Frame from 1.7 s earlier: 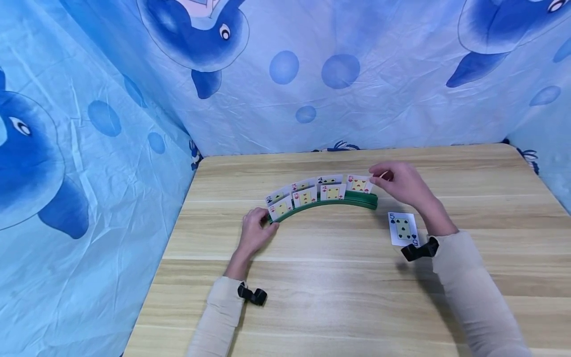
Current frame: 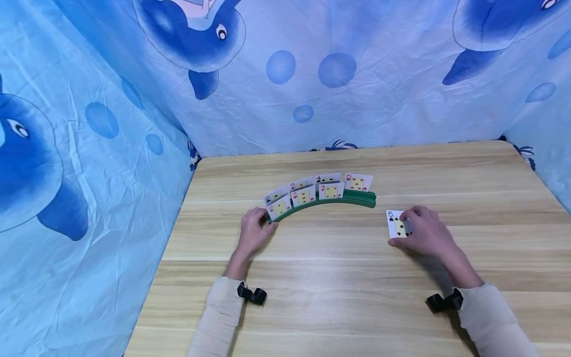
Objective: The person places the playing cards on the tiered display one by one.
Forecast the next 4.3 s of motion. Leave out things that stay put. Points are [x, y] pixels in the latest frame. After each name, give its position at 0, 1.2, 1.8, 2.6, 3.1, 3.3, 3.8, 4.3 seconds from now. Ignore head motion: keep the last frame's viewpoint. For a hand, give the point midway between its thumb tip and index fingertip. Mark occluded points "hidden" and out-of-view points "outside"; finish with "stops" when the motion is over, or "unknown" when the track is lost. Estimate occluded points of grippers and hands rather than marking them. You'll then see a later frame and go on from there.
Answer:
five of spades playing card: [401, 227] [402, 226] [402, 226] [403, 223] [409, 222] [411, 223] [408, 218] [392, 193]
right hand: [393, 232] [393, 232] [393, 232] [396, 224] [409, 217] [415, 218] [414, 213] [400, 187]

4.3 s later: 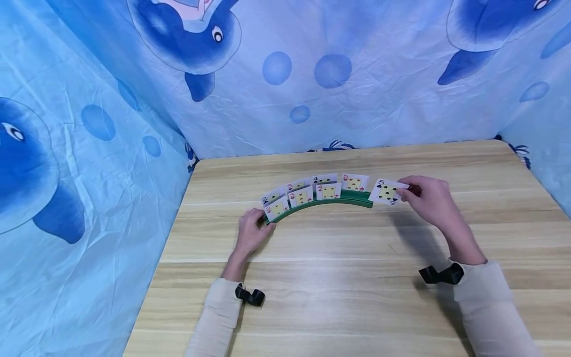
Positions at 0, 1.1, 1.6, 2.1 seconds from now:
five of spades playing card: [388, 192] [361, 192] stops
right hand: [396, 187] [367, 186] stops

